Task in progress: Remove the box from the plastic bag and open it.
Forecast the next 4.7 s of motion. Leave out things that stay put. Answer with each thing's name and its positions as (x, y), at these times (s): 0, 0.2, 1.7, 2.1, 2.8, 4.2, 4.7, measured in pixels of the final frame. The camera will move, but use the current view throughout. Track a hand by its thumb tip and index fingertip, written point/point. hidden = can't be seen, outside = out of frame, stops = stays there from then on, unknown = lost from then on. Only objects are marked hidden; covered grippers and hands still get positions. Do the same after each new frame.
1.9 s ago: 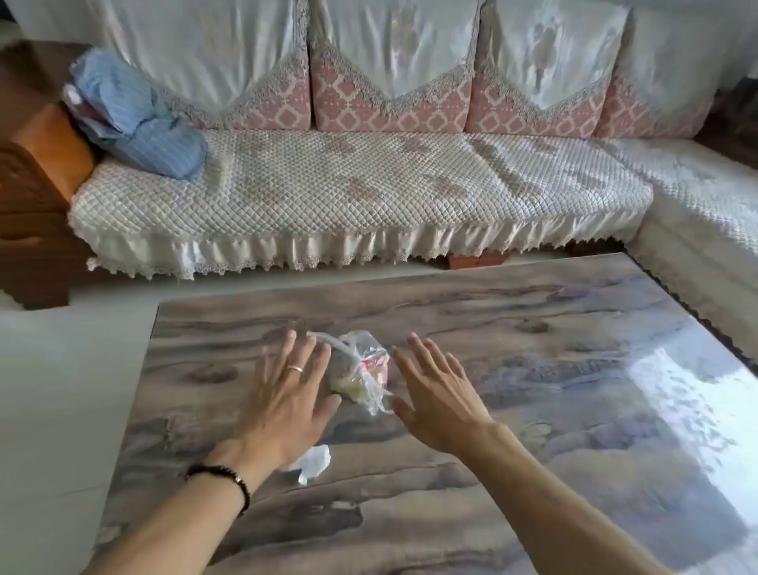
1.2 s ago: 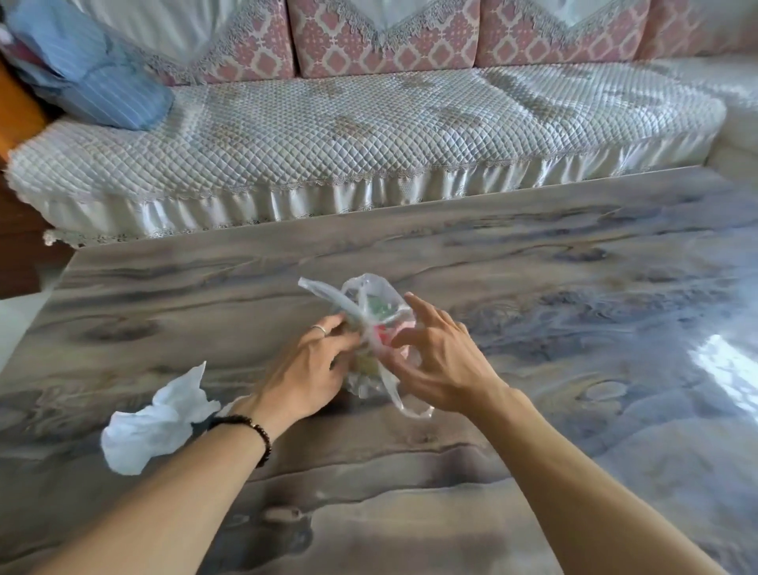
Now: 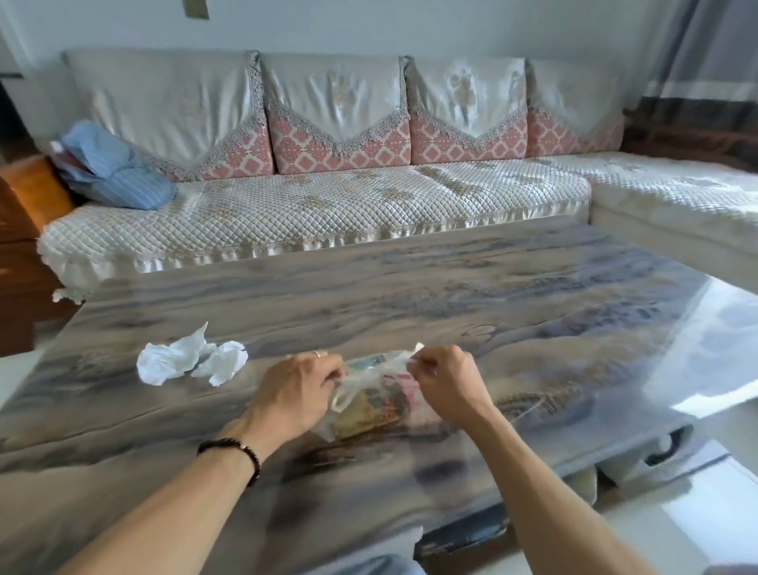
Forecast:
clear plastic bag with red print: (373, 397) (381, 399) (370, 411) (379, 397) (396, 420) (111, 426) (111, 426)
yellow-green cardboard box lid: (370, 409) (370, 409) (370, 409) (370, 409) (387, 395) (327, 402) (322, 387)
cardboard box base: hidden hidden hidden hidden (305, 374) (247, 446) (256, 400)
left hand: (337, 374)/(340, 381) (353, 390)/(364, 367) (347, 431)/(332, 404) (358, 434)/(343, 339) (351, 415)/(342, 343) (307, 445)/(271, 370) (315, 421)/(292, 351)
right hand: (413, 365)/(422, 380) (402, 378)/(402, 350) (371, 416)/(369, 380) (372, 355)/(387, 341) (351, 389)/(362, 371) (320, 397)/(335, 416) (312, 423)/(316, 363)

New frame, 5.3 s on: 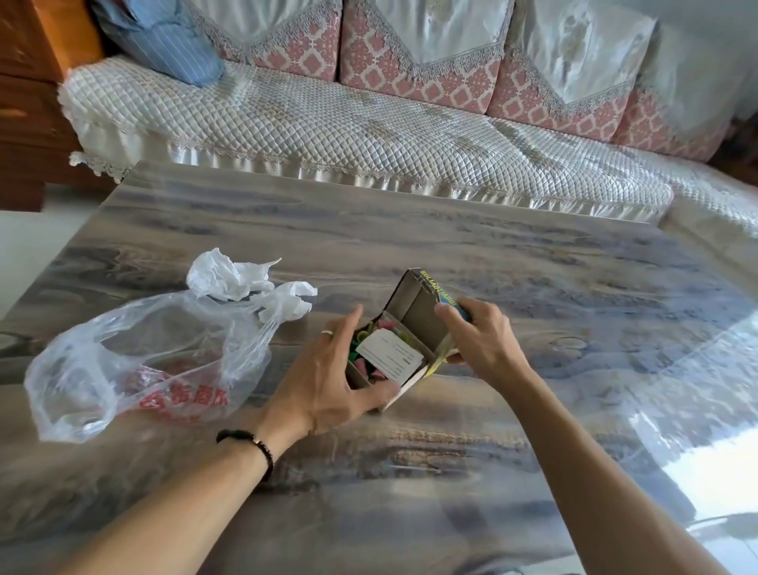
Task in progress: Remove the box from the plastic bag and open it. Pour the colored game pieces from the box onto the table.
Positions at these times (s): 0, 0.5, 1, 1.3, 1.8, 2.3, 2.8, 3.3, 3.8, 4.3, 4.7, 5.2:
yellow-green cardboard box lid: (426, 311) (444, 292) (346, 274) stops
small white paper slip: (390, 356) (390, 356) (390, 356) (382, 355) (418, 297) (405, 288) stops
bunch of colored cone game pieces: (370, 356) (387, 354) (380, 348) (380, 348) (380, 348) (380, 348) (370, 353) (385, 357) (385, 358) (409, 332) (387, 358) (392, 357)
left hand: (399, 388)/(363, 303) (376, 399)/(367, 315) (386, 393)/(355, 295) (387, 396)/(354, 298) (388, 397)/(355, 297) (391, 400)/(360, 297) (390, 403)/(356, 300) (391, 403)/(358, 305) (395, 406)/(360, 307) (392, 407)/(356, 305) (393, 400)/(358, 318) (394, 403)/(358, 317)
right hand: (438, 304)/(452, 331) (475, 277)/(472, 304) (387, 272)/(386, 286) (374, 351)/(402, 341) (429, 292)/(425, 301) (392, 301)/(390, 302) (364, 339)/(387, 343) (428, 294)/(431, 325) (404, 301)/(408, 302) (364, 336)/(380, 353) (417, 285)/(428, 321) (425, 308)/(431, 301)

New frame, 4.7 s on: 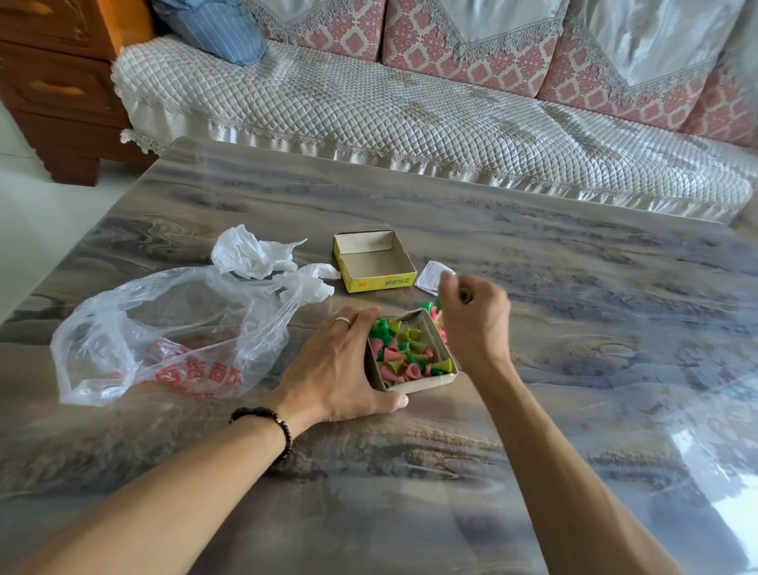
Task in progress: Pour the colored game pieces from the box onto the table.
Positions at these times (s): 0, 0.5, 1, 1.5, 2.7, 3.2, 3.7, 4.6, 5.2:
cardboard box base: (410, 352) (410, 352) (410, 352) (410, 352) (379, 366) (399, 360) (386, 370) stops
bunch of colored cone game pieces: (409, 351) (414, 350) (435, 325) (402, 352) (445, 335) (418, 351) (424, 347) (456, 332) (446, 342)
left hand: (411, 396)/(380, 306) (413, 400)/(380, 305) (411, 397)/(380, 305) (411, 397)/(381, 307) (386, 401)/(365, 313) stops
right hand: (447, 275)/(455, 315) (454, 301)/(460, 293) (382, 331)/(397, 339) (423, 284)/(436, 322) (375, 329)/(399, 350) (445, 286)/(454, 327) (454, 294)/(460, 303) (381, 331)/(393, 343) (457, 314)/(460, 319)

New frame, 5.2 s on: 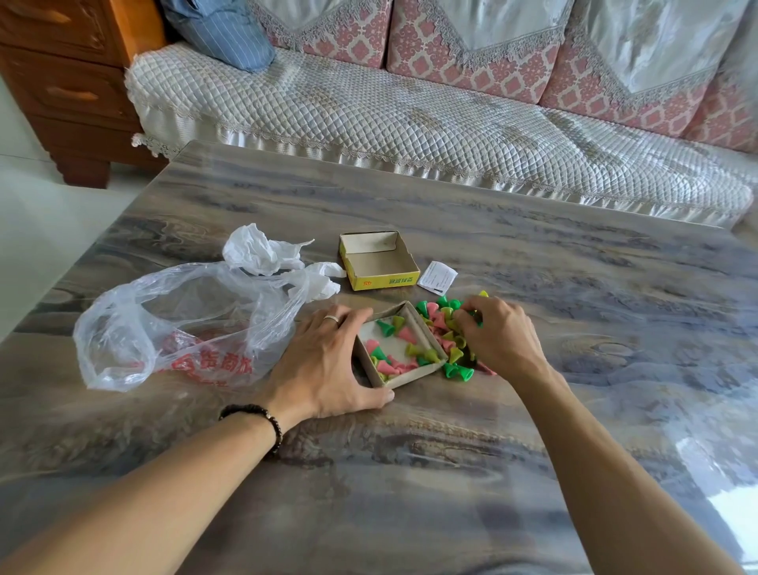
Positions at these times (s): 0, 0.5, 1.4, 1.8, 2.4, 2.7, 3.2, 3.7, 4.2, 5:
bunch of colored cone game pieces: (448, 338) (460, 315) (455, 340) (455, 340) (460, 318) (468, 317) (457, 339) (461, 315) (465, 320) (460, 328)
green cone game piece: hidden hidden hidden hidden (424, 375) (404, 418) stops
right hand: (458, 311)/(462, 317) (379, 363)/(365, 339) (459, 312)/(451, 305) (464, 321)/(448, 307) (390, 364)/(393, 354) (404, 349)/(398, 353) (467, 323)/(470, 327) (381, 360)/(367, 330) (390, 343)/(384, 344) (445, 317)/(445, 296)

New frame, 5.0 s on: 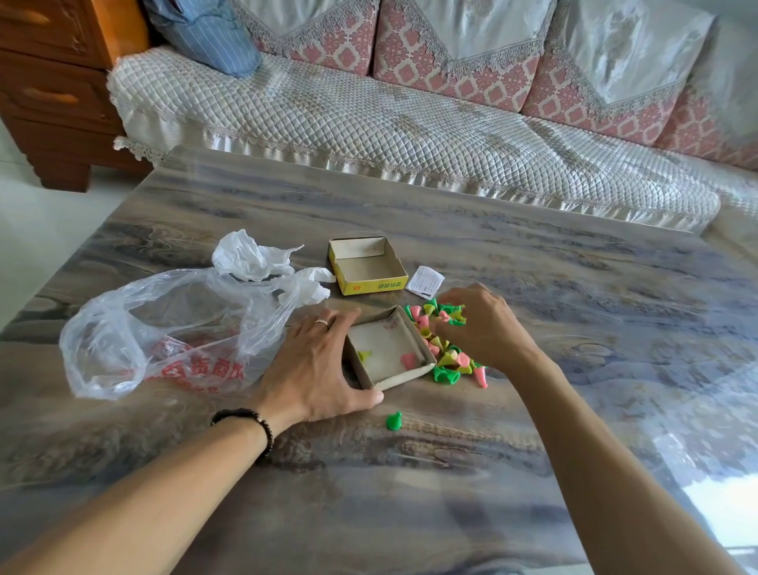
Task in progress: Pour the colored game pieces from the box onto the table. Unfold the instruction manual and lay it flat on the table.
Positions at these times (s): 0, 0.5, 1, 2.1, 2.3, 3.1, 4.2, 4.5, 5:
cardboard box base: (390, 350) (390, 350) (390, 350) (352, 357) (354, 355) (375, 355) (398, 335) stops
bunch of colored cone game pieces: (447, 344) (447, 344) (445, 349) (470, 352) stops
printed game instruction sheet: (388, 349) (388, 349) (388, 349) (360, 349) (364, 347) (378, 322) (721, 378) (724, 387) outside
left hand: (384, 394)/(360, 309) (385, 392)/(360, 308) (384, 392)/(360, 308) (361, 394)/(336, 298) (363, 393)/(337, 297) (362, 388)/(339, 304) (750, 285)/(711, 302) (695, 292)/(692, 290) outside
right hand: (432, 321)/(433, 300) (372, 367)/(357, 339) (444, 319)/(442, 319) (390, 342)/(383, 336) (396, 341)/(386, 328) (426, 302)/(415, 306) (738, 282)/(680, 302) outside/(731, 331) outside

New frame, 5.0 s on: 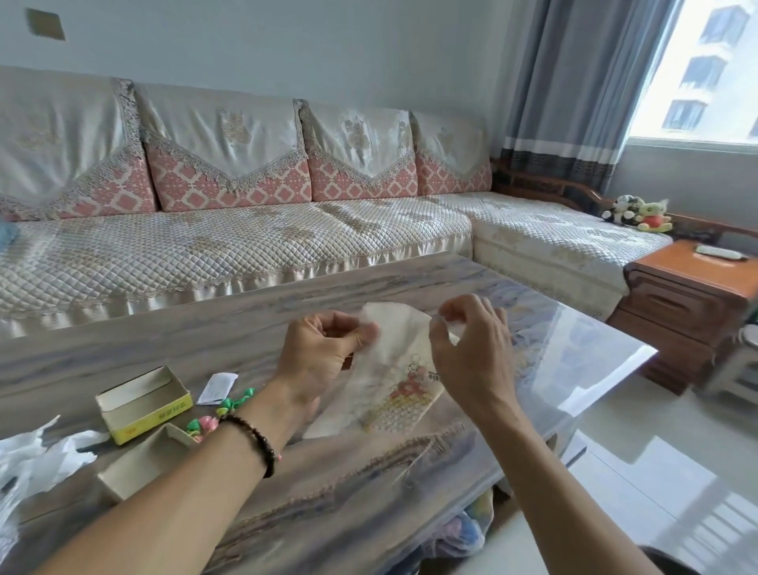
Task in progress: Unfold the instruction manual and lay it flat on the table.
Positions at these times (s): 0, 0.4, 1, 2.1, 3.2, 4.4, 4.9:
printed game instruction sheet: (385, 373) (390, 404) (413, 345) (406, 430) (425, 402) (409, 385) (399, 378)
left hand: (379, 330)/(367, 329) (399, 321)/(382, 341) (402, 327)/(348, 253) (437, 329)/(424, 238) (371, 311)/(371, 309) (424, 346)/(409, 326) (399, 340)/(387, 318)
right hand: (432, 321)/(438, 312) (385, 336)/(381, 348) (439, 291)/(431, 303) (445, 312)/(450, 321) (461, 323)/(459, 335) (456, 332)/(466, 343) (450, 334)/(459, 348)

